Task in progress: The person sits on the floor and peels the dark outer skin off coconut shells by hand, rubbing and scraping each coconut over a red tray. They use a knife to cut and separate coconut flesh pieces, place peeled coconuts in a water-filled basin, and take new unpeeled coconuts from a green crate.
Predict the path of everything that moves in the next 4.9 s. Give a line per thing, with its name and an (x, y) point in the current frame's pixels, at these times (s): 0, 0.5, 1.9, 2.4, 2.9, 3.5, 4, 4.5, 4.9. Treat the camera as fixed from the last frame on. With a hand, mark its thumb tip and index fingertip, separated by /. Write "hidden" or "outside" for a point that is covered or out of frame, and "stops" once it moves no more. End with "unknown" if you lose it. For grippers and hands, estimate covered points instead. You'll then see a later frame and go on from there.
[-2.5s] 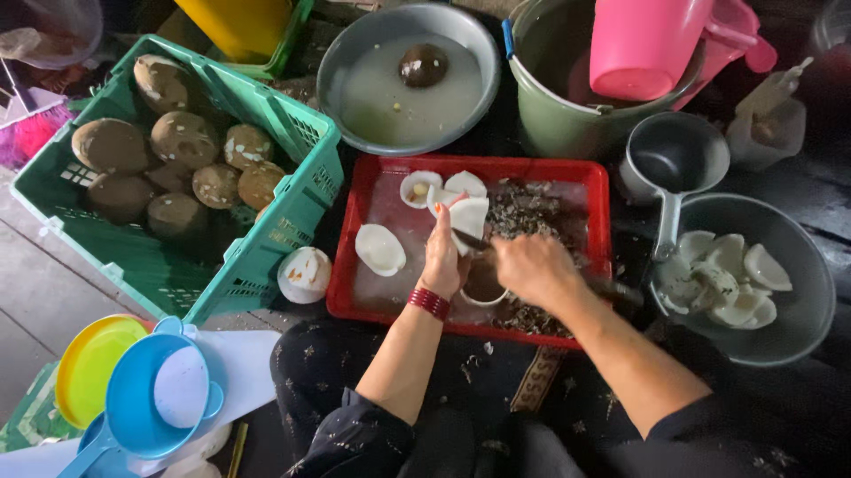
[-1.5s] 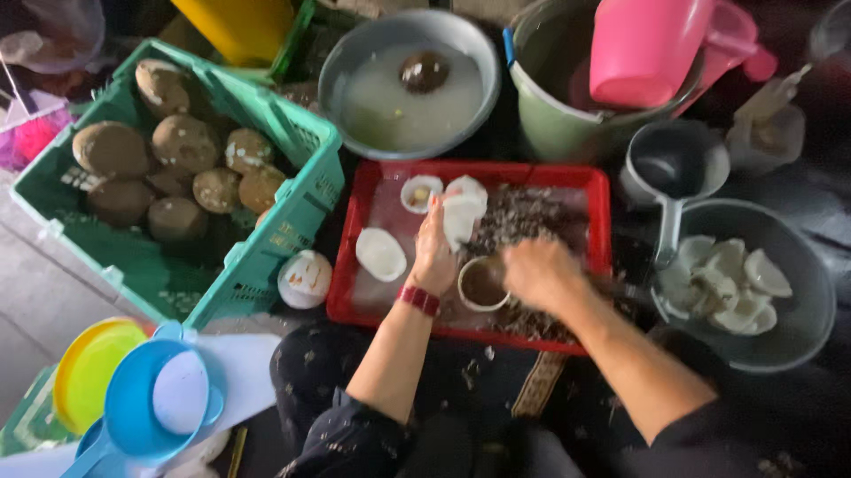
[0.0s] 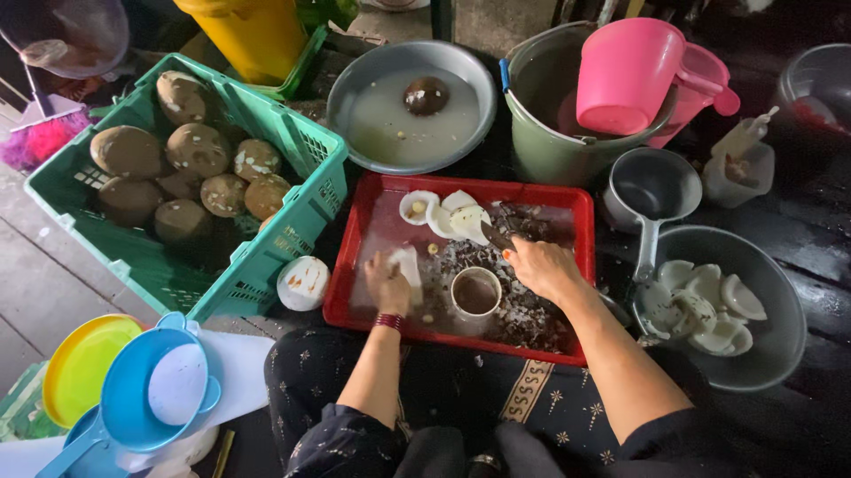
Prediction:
large wooden-handled knife: (556, 276) (515, 283) (537, 275) (537, 291) (550, 278) (610, 285) stops
white coconut flesh wedge: (468, 223) (468, 223) (468, 223) (468, 223) (468, 223) (468, 223) (449, 230) (442, 224) (458, 165)
large curved coconut flesh piece: (404, 270) (457, 243) (466, 238) (458, 230) (421, 213) (395, 233) (420, 237) (432, 245) (400, 174)
rounded white coconut flesh piece: (456, 206) (456, 206) (456, 206) (456, 206) (456, 206) (459, 202) (459, 195) (446, 203) (470, 138)
left hand: (394, 256)/(385, 242) (428, 231)/(449, 219) (440, 215)/(464, 207) (440, 209)/(457, 200) (399, 202)/(411, 191) (389, 236)/(395, 229) (411, 235)/(423, 229) (424, 240)/(433, 234) (391, 173)/(389, 160)
right hand: (504, 252)/(513, 248) (476, 252)/(483, 252) (490, 256)/(500, 261) (488, 268)/(496, 278) (495, 255)/(508, 260) (478, 209)/(479, 203) (449, 232)/(449, 210) (449, 237)/(444, 215) (466, 167)/(469, 157)

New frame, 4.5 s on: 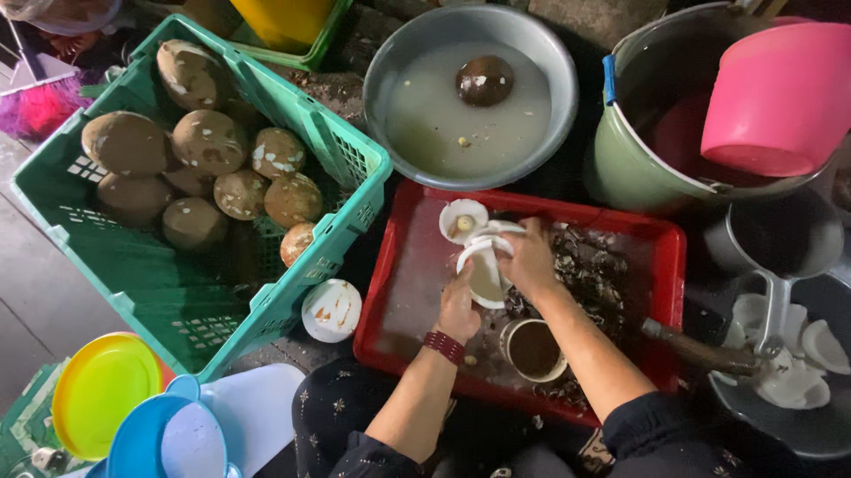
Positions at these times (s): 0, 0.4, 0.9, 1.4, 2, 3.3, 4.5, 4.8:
white coconut flesh wedge: (493, 244) (526, 186) hidden hidden (467, 121) hidden (448, 163) (466, 237)
large curved coconut flesh piece: (481, 274) (456, 200) (453, 156) (452, 127) (436, 95) hidden (529, 139) (540, 184)
rounded white coconut flesh piece: (505, 230) (556, 165) hidden hidden hidden hidden hidden (454, 214)
left hand: (471, 262)/(481, 255) (444, 194)/(440, 174) (451, 152)/(445, 126) (447, 155)/(444, 127) (455, 126)/(429, 96) (466, 134)/(465, 142) (441, 181)/(437, 151) (448, 218)/(432, 202)
right hand: (499, 258)/(496, 232) (535, 188)/(540, 172) (474, 158)/(481, 123) (480, 140)/(483, 126) (473, 115)/(477, 97) (419, 113)/(428, 69) (550, 146)/(553, 134) (537, 201)/(544, 196)

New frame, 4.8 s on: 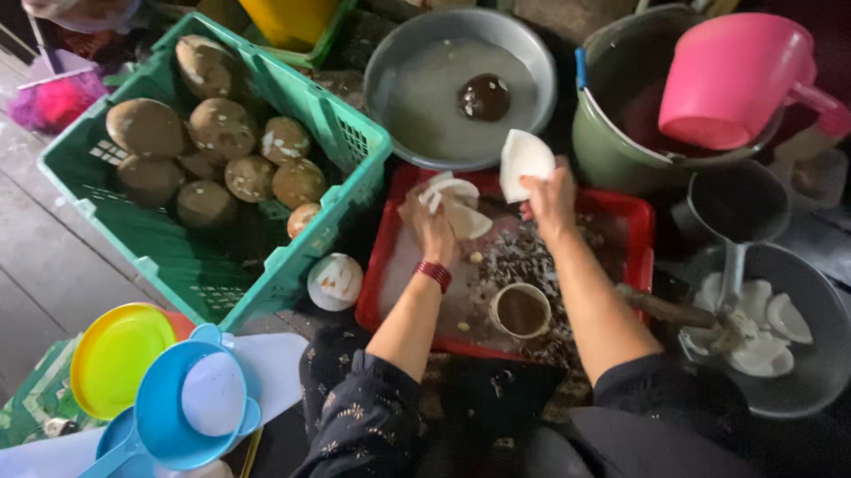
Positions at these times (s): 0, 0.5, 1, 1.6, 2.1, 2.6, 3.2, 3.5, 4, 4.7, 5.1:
white coconut flesh wedge: (459, 215) (478, 216) (493, 208) stops
large curved coconut flesh piece: (525, 165) (508, 217) (511, 204) (496, 199) stops
rounded white coconut flesh piece: (448, 193) (463, 203) (476, 214) stops
small orange-brown coconut: (304, 220) (304, 220) (304, 220) (304, 220) (299, 185) (290, 119) (271, 59) (256, 11) stops
round golden-brown coconut: (298, 183) (298, 183) (298, 183) (298, 183) (298, 183) (301, 179) (304, 174) (301, 171) (361, 76) (313, 37) (313, 37)
large speckled brown coconut: (221, 126) (221, 126) (221, 126) (221, 126) (221, 126) (221, 126) (221, 126) (221, 126) (221, 126) (230, 117) (350, 70)
left hand: (442, 197)/(428, 183) (495, 230)/(463, 195) (464, 250)/(447, 229) (315, 141)/(313, 131) (314, 181)/(302, 185) (320, 96)/(334, 115) (302, 158)/(304, 158) (297, 147)/(293, 152) (323, 102)/(286, 86) (247, 103)/(210, 102) (363, 72)/(363, 28)
right hand: (522, 180)/(529, 177) (509, 203)/(527, 206) (514, 215)/(536, 196) (425, 173)/(421, 163) (329, 150)/(326, 141) (325, 141)/(320, 73) (419, 114)/(424, 90) (376, 127)/(368, 119) (396, 110)/(420, 57) (384, 134)/(381, 110) (398, 65)/(400, 31)

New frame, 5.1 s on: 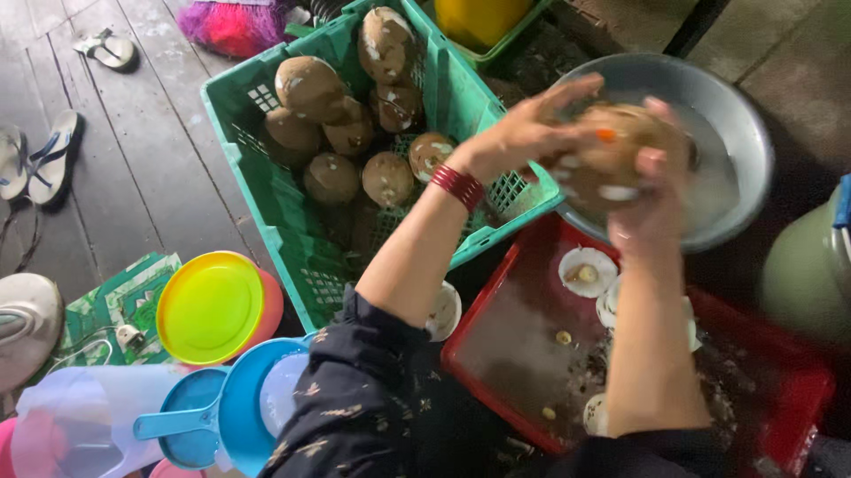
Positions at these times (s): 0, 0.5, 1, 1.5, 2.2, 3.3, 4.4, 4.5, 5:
large speckled brown coconut: (614, 157) (663, 201) (644, 154) stops
small speckled tan coconut: (387, 179) (389, 162) (387, 187) (545, 164) (632, 204) hidden (691, 192) stops
round dull brown coconut: (330, 178) (330, 178) (330, 178) (330, 178) (338, 171) (611, 150) hidden hidden (595, 145)
white-patched brown coconut: (432, 155) (432, 155) (432, 155) (432, 155) (432, 155) (432, 155) (599, 139) (629, 161) (622, 199)
left hand: (587, 137)/(597, 80) (399, 170)/(388, 136) (401, 176)/(370, 168) (496, 116)/(510, 97) (370, 182)/(310, 148) (509, 132)/(527, 104) (540, 160)/(558, 94) (538, 145)/(541, 101) (332, 100)/(289, 29)
right hand: (653, 153)/(652, 103) (638, 201)/(692, 183) (597, 208)/(600, 193) (523, 175)/(548, 113) (634, 200)/(650, 187) (600, 167)/(653, 112) (575, 170)/(637, 98) (615, 178)/(655, 125) (584, 227)/(595, 221)

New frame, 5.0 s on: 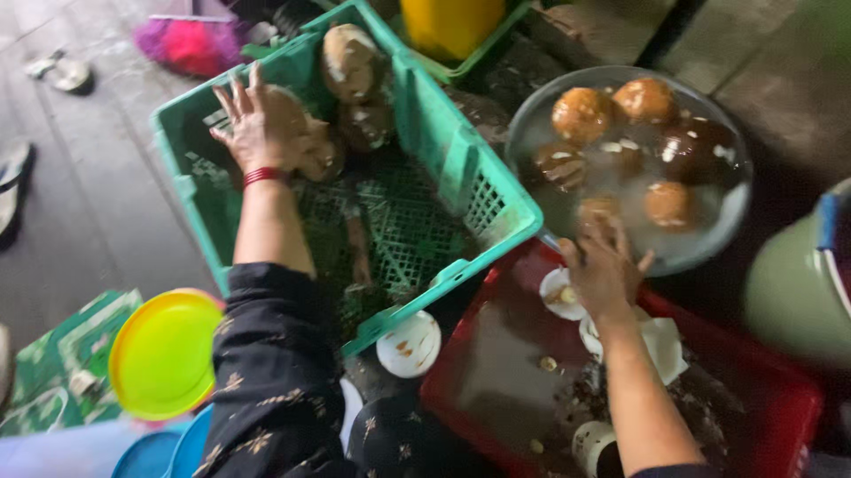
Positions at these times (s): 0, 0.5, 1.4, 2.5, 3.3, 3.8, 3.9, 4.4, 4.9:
dark brown glossy coconut: (694, 150) (694, 150) (694, 150) (725, 196) (638, 455) outside outside outside outside
white-patched brown coconut: (598, 216) (609, 227) (635, 251) stops
large oval brown coconut: (277, 119) (322, 209) (587, 208) (577, 204) (554, 187) stops
left hand: (294, 122)/(242, 52) (326, 178)/(301, 170) (570, 241)/(584, 177) (577, 241)/(585, 174) outside/(621, 395) outside outside outside/(576, 438) (569, 355)/(553, 319)
right hand: (561, 245)/(573, 237) (554, 236)/(557, 219) (621, 252)/(657, 228) (695, 215)/(781, 175) outside/(719, 456) (652, 467)/(658, 447) outside/(726, 469) outside/(688, 466) (668, 471)/(693, 437)

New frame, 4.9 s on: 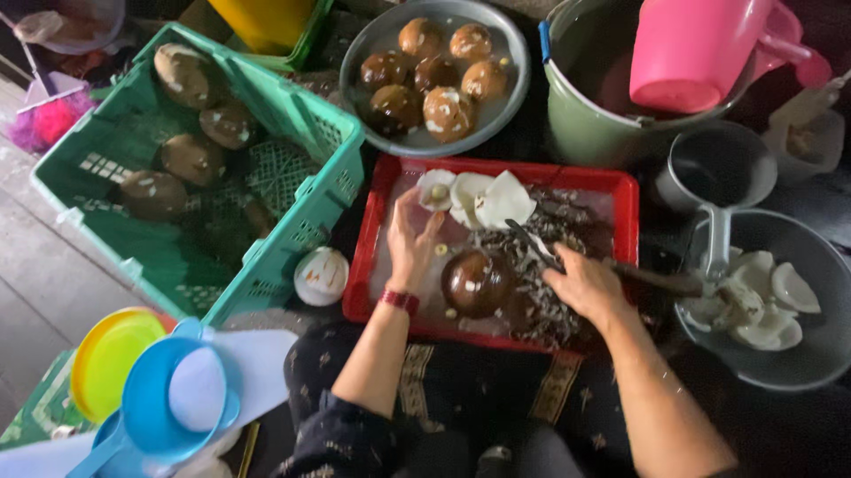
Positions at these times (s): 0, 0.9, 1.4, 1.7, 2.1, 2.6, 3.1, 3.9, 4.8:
small speckled tan coconut: (484, 81) (484, 81) (480, 79) (470, 95) (447, 134) (438, 199) (421, 217) (299, 151) (299, 184)
small metal peeler: (535, 246) (535, 259) (539, 244) (538, 236) (535, 230) (528, 234) (521, 244) (520, 245) (512, 238)
left hand: (438, 216)/(416, 195) (477, 96)/(479, 60) (496, 100)/(469, 57) (483, 100)/(448, 79) (420, 134)/(450, 119) (395, 187)/(443, 175) (385, 215)/(420, 193) (313, 139)/(283, 128) (489, 314)/(447, 259)
right hand: (543, 270)/(556, 241) (552, 286)/(553, 257) (549, 267)/(557, 251) (542, 259)/(550, 242) (538, 253)/(545, 241) (534, 255)/(544, 235) (527, 265)/(537, 243) (527, 266)/(536, 245) (520, 256)/(508, 247)

